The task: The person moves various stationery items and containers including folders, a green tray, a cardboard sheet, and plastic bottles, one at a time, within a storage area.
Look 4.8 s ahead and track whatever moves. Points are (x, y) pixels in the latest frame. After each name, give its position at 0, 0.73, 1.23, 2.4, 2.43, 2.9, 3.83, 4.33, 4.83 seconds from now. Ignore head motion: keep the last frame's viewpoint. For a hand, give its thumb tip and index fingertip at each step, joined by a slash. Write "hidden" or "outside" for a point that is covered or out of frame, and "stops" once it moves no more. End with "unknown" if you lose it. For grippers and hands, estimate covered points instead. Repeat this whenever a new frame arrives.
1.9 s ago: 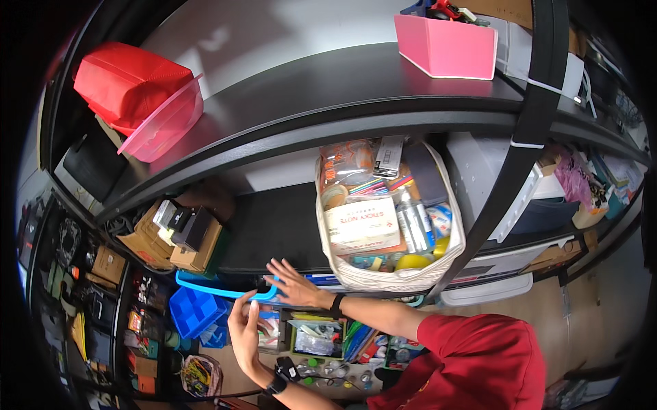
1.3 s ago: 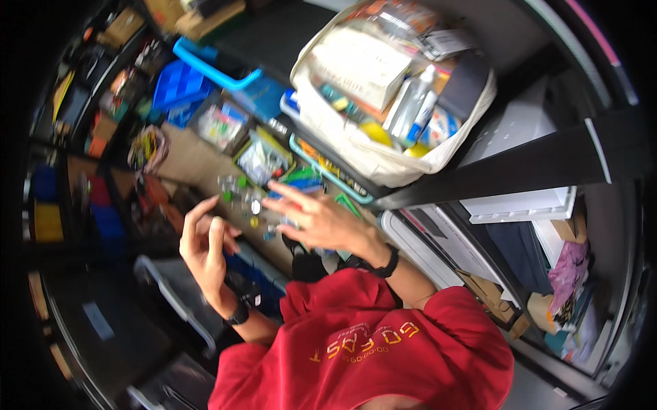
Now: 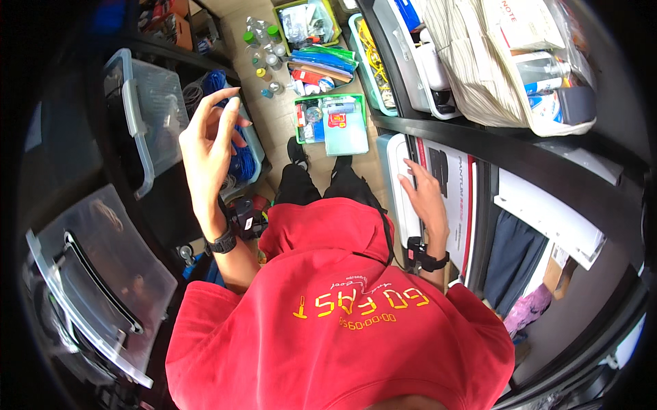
pale green translucent folder stack with red label: (346, 131) (346, 131) (346, 131) (346, 131) (346, 131) (341, 130) (345, 133) (353, 129) (328, 97)
left hand: (236, 105)/(238, 92) (282, 179)/(283, 173) (293, 158)/(292, 155) (311, 142)/(308, 129) (311, 142)/(308, 129) (309, 139)/(307, 130) (329, 129)/(335, 121) (332, 119)/(333, 116) (326, 112)/(323, 108)
right hand: (402, 175)/(407, 159) (383, 166)/(385, 153) (355, 142)/(355, 132) (353, 151)/(345, 137) (353, 151)/(345, 137) (351, 142)/(350, 136) (353, 143)/(350, 138) (355, 146)/(356, 146) (343, 135)/(337, 125)

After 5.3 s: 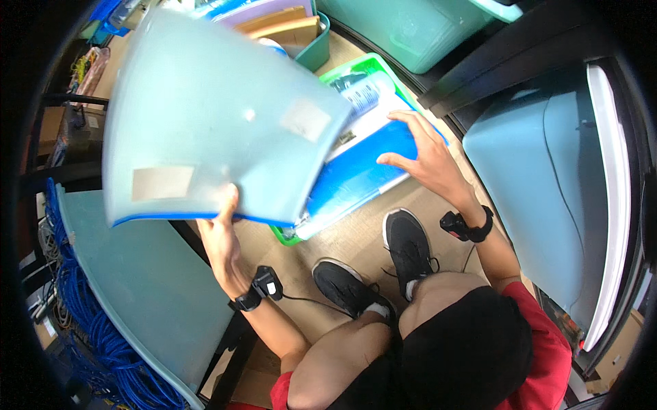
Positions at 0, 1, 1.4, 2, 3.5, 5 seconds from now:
pale green translucent folder stack with red label: (221, 123) (302, 181) (284, 162) (260, 76) (175, 10) (118, 84)
left hand: (236, 195)/(222, 186) (290, 233)/(283, 227) (268, 214)/(260, 203) (223, 205)/(207, 187) (219, 200)/(219, 189) (224, 281)/(228, 273)
right hand: (382, 168)/(391, 124) (367, 220)/(355, 183) (347, 208)/(337, 183) (344, 134)/(335, 113) outside outside

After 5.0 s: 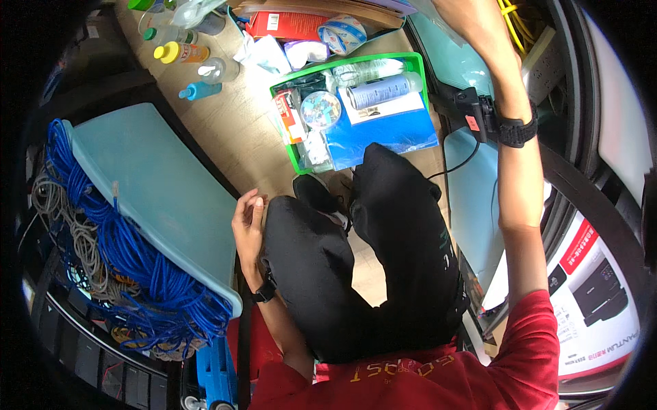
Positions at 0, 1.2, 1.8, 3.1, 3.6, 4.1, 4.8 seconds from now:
pale green translucent folder stack with red label: (200, 10) (136, 81) (196, 21) hidden outside stops
left hand: (258, 201)/(256, 192) (563, 53)/outside (152, 38)/(165, 39) (97, 36)/(121, 44) (98, 83)/(126, 80) (165, 199)/(190, 181) (310, 159)/(302, 160)

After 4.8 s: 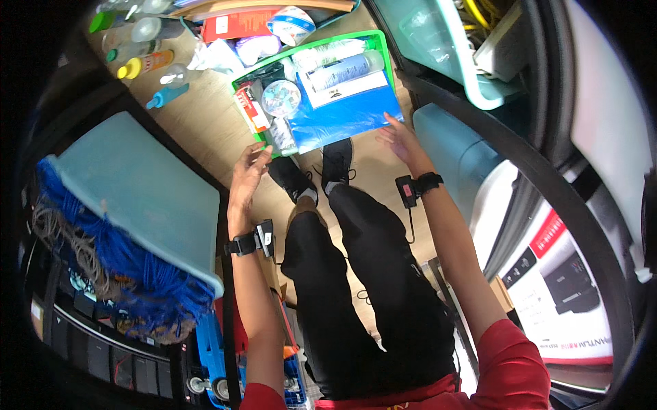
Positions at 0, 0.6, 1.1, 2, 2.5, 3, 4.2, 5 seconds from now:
blue folder stack in plastic wrap: (344, 113) (341, 104) (360, 110) (371, 123) (377, 114) (375, 113) (350, 147) (342, 160)
left hand: (273, 147)/(269, 146) (283, 118)/(276, 110) (330, 98)/(328, 76) (333, 137)/(343, 109) (328, 124)/(331, 99) (326, 128)/(333, 102) (302, 164)/(305, 139) (268, 140)/(228, 123)
right hand: (389, 114)/(386, 118) (397, 109)/(407, 113) (394, 113)/(394, 111) (393, 116)/(390, 110) (390, 109)/(389, 95) (378, 87)/(392, 67) (371, 147)/(379, 130) (369, 146)/(385, 129)

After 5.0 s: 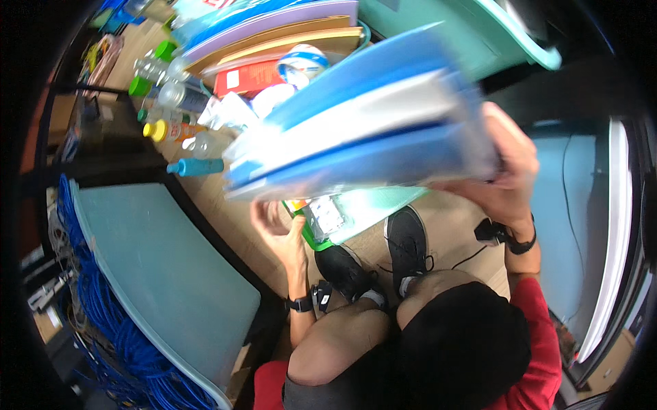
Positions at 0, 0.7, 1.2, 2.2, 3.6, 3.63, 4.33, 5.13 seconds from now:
blue folder stack in plastic wrap: (359, 128) (329, 183) (309, 224) (257, 226) (234, 249) (234, 250) (229, 238) (232, 222)
left hand: (303, 217)/(255, 198) (304, 245)/(299, 220) (287, 273)/(294, 256) (258, 283)/(266, 270) (268, 294)/(268, 280) (266, 293)/(267, 277) (269, 270)/(266, 263) (276, 216)/(278, 217)
right hand: (435, 177)/(449, 134) (401, 126)/(398, 119) (333, 201)/(322, 156) (345, 208)/(327, 179) (270, 291)/(236, 256) (273, 289)/(238, 256) (287, 269)/(248, 240) (375, 181)/(375, 162)

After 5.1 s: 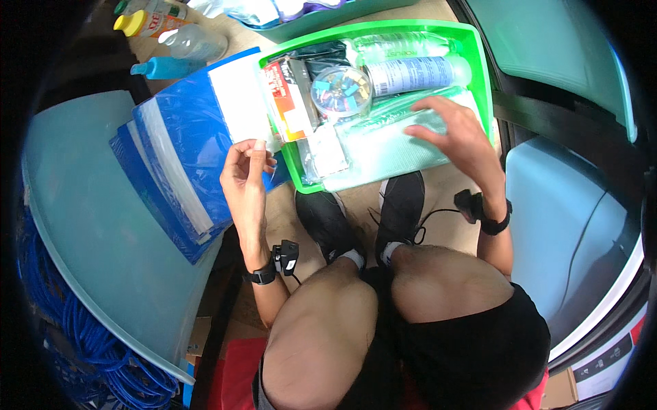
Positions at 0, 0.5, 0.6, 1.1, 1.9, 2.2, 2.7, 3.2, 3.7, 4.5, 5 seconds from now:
pack of green mesh pouches: (395, 143) (395, 143) (395, 143) (395, 143) (408, 141) (413, 139) (462, 90) (308, 90) (221, 187) (251, 148) (247, 144)
small clear packet with white and blue contents: (325, 152) (325, 152) (325, 152) (325, 152) (326, 139) (322, 136) (338, 150) (338, 150) (338, 150) (338, 150) (342, 157)
left hand: (267, 141)/(269, 143) (350, 183)/(339, 142) (350, 183)/(338, 140) (345, 173)/(334, 142) (324, 159)/(318, 141) (313, 151)/(304, 136) (331, 161)/(318, 140) (304, 200)/(274, 155) (231, 221)/(205, 212) (252, 189)/(233, 181) (354, 160)/(349, 146)
right hand: (406, 135)/(412, 113) (427, 182)/(415, 121) (420, 181)/(407, 114) (423, 173)/(402, 107) (419, 148)/(396, 126) (422, 144)/(404, 128) (495, 142)/(487, 128) (345, 147)/(354, 151) (303, 209)/(299, 179) (434, 125)/(443, 108) (440, 119)/(446, 115)

